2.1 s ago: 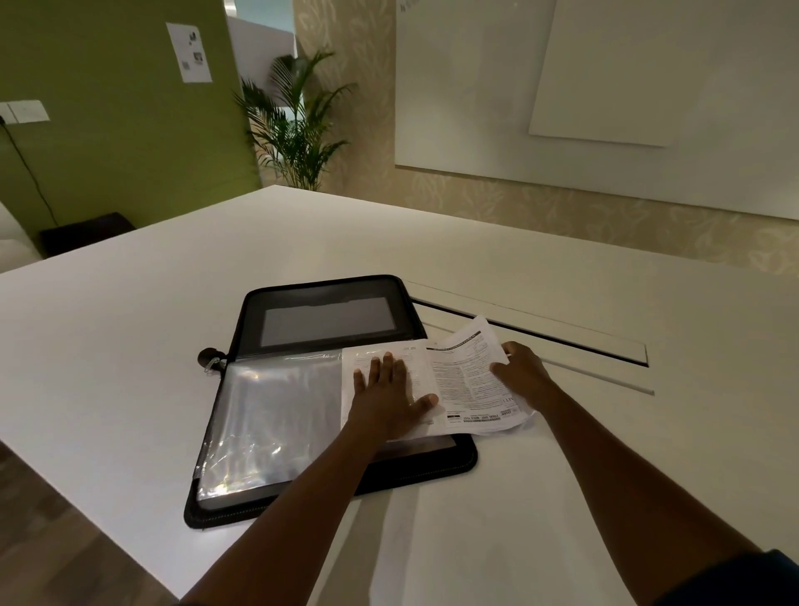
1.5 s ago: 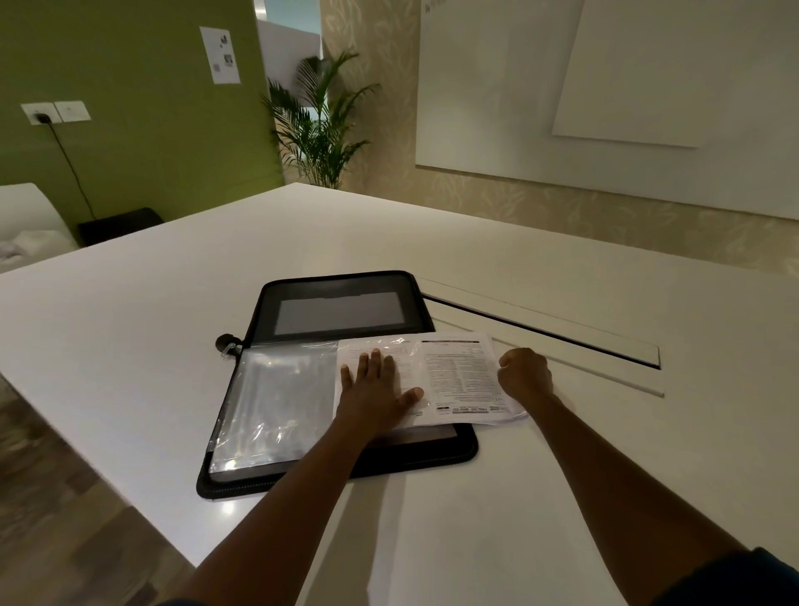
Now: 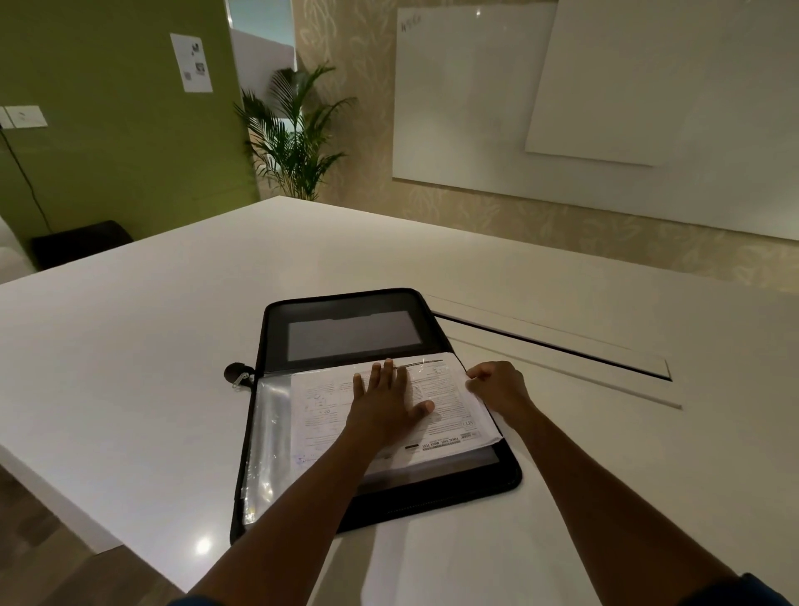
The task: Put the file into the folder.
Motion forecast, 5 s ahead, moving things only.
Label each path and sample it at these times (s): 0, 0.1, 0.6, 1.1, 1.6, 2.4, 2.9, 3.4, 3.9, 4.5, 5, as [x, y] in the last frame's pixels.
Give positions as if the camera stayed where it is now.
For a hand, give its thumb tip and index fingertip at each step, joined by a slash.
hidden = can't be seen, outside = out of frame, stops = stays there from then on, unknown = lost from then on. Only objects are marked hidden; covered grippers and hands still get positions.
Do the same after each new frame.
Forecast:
white printed paper document: [387, 416] [378, 419] [366, 417] [350, 416] [352, 417] [358, 420] [354, 423] [357, 418] [364, 411] [380, 409] [398, 409]
maroon and black zip folder: [362, 392] [363, 393] [362, 392] [362, 392] [362, 392] [353, 393] [344, 395] [345, 393] [347, 378] [354, 373] [363, 370]
left hand: [429, 402]/[400, 363] [430, 404]/[401, 364] [429, 403]/[399, 362] [430, 403]/[399, 361] [424, 399]/[397, 359] [311, 371]/[291, 349] [291, 363]/[264, 341] [285, 357]/[260, 354] [285, 358]/[256, 350] [291, 367]/[259, 359] [292, 370]/[267, 367]
right hand: [471, 384]/[467, 377] [465, 385]/[461, 378] [453, 378]/[451, 382] [445, 377]/[444, 379] [445, 376]/[444, 378] [460, 411]/[452, 409] [451, 434]/[456, 424] [444, 429]/[460, 412] [451, 409]/[478, 397] [447, 415]/[482, 399] [456, 418]/[485, 398]

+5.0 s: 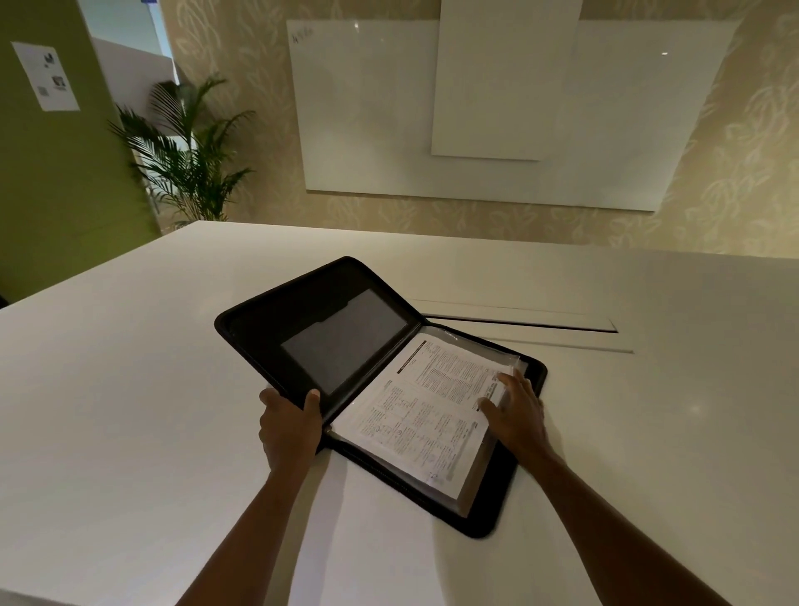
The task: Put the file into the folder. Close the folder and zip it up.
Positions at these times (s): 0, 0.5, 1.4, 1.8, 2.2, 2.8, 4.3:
white printed paper document: [427, 406] [441, 401] [478, 397] [523, 441] [543, 463] hidden hidden
maroon and black zip folder: [388, 377] [405, 374] [469, 377] [503, 377] [516, 388] [507, 397] [504, 401]
left hand: [314, 394]/[283, 398] [330, 394]/[316, 395] [416, 413]/[417, 384] [461, 435]/[452, 428] [472, 454]/[457, 442] [446, 467]/[441, 437] [411, 475]/[424, 467]
right hand: [479, 402]/[497, 378] [498, 385]/[510, 367] [523, 390]/[531, 374] [563, 385]/[548, 394] [610, 405]/[574, 410] [587, 450]/[592, 435] [401, 486]/[420, 483]

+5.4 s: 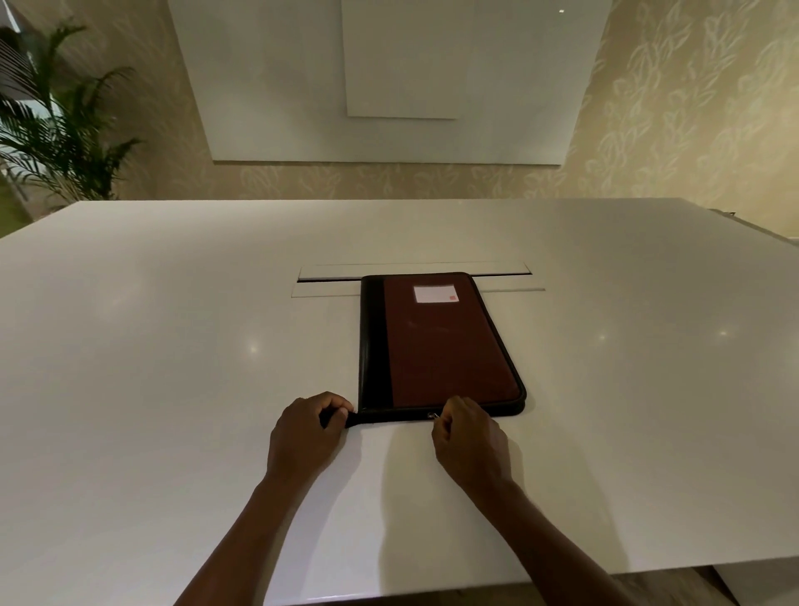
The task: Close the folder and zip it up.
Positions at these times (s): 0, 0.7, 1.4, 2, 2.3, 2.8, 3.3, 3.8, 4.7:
left hand: [339, 411]/[353, 412] [403, 375]/[390, 347] [398, 375]/[390, 347] [397, 374]/[391, 344] [400, 362]/[386, 335] [402, 344]/[382, 320] [401, 339]/[379, 316] [395, 326]/[375, 305] [388, 304]/[371, 286]
right hand: [447, 420]/[452, 432] [456, 415]/[466, 426] [498, 415]/[512, 423] [537, 396]/[548, 407] [541, 390]/[546, 398] [533, 375]/[535, 381] [526, 362]/[525, 366] [517, 343]/[513, 347] [495, 311]/[491, 312]

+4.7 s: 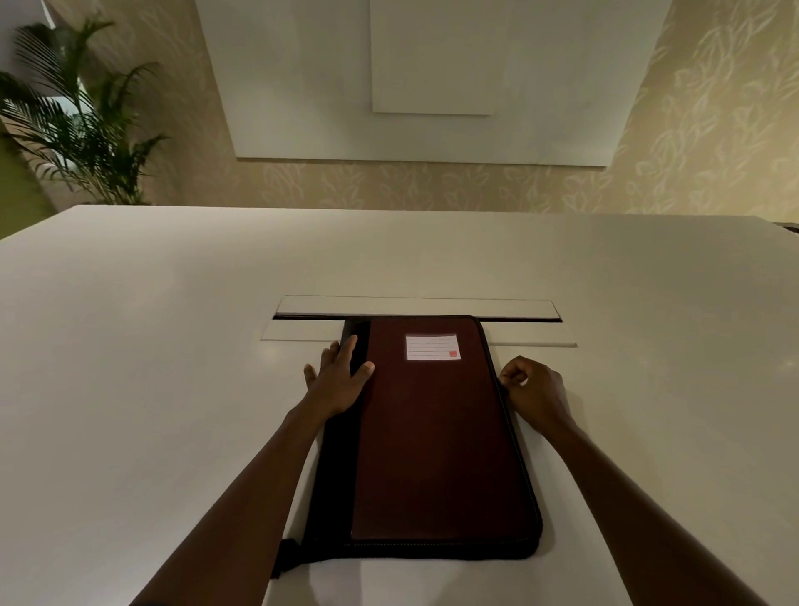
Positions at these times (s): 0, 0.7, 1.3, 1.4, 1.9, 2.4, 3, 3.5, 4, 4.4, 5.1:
maroon and black zip folder: [419, 431] [422, 423] [423, 423] [422, 422] [428, 418] [427, 415] [428, 404] stops
left hand: [369, 363]/[352, 335] [371, 361]/[350, 332] [374, 355]/[349, 326] [381, 344]/[349, 320] [394, 329]/[365, 310] [393, 332]/[370, 309] [393, 332]/[369, 307] [395, 333]/[363, 303] stops
right hand: [506, 381]/[501, 384] [494, 346]/[492, 349] [495, 344]/[487, 342] [496, 345]/[489, 344] [494, 336]/[488, 339] [483, 317]/[478, 319] [458, 307]/[453, 310] [451, 309]/[446, 310] [442, 308]/[444, 312] [446, 300]/[442, 302] [450, 300]/[451, 300]

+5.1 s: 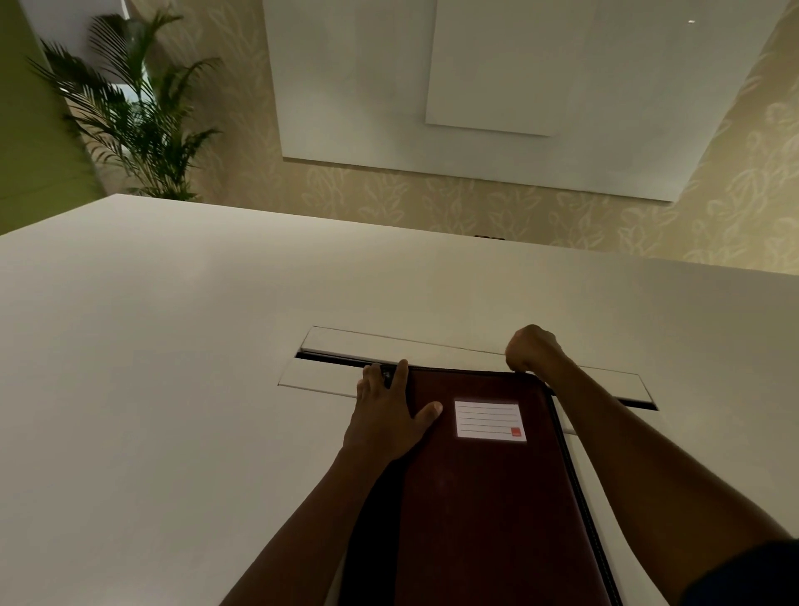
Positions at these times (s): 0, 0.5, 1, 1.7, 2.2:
maroon and black zip folder: [476, 497] [461, 495] [461, 506] [463, 525] [469, 531]
left hand: [441, 405]/[399, 358] [438, 404]/[390, 358] [416, 397]/[395, 360] [430, 437]/[409, 391] [441, 511]/[416, 450]
right hand: [512, 361]/[513, 361] [434, 357]/[432, 356] [407, 354]/[406, 355] [468, 409]/[478, 380] [492, 496]/[508, 453]

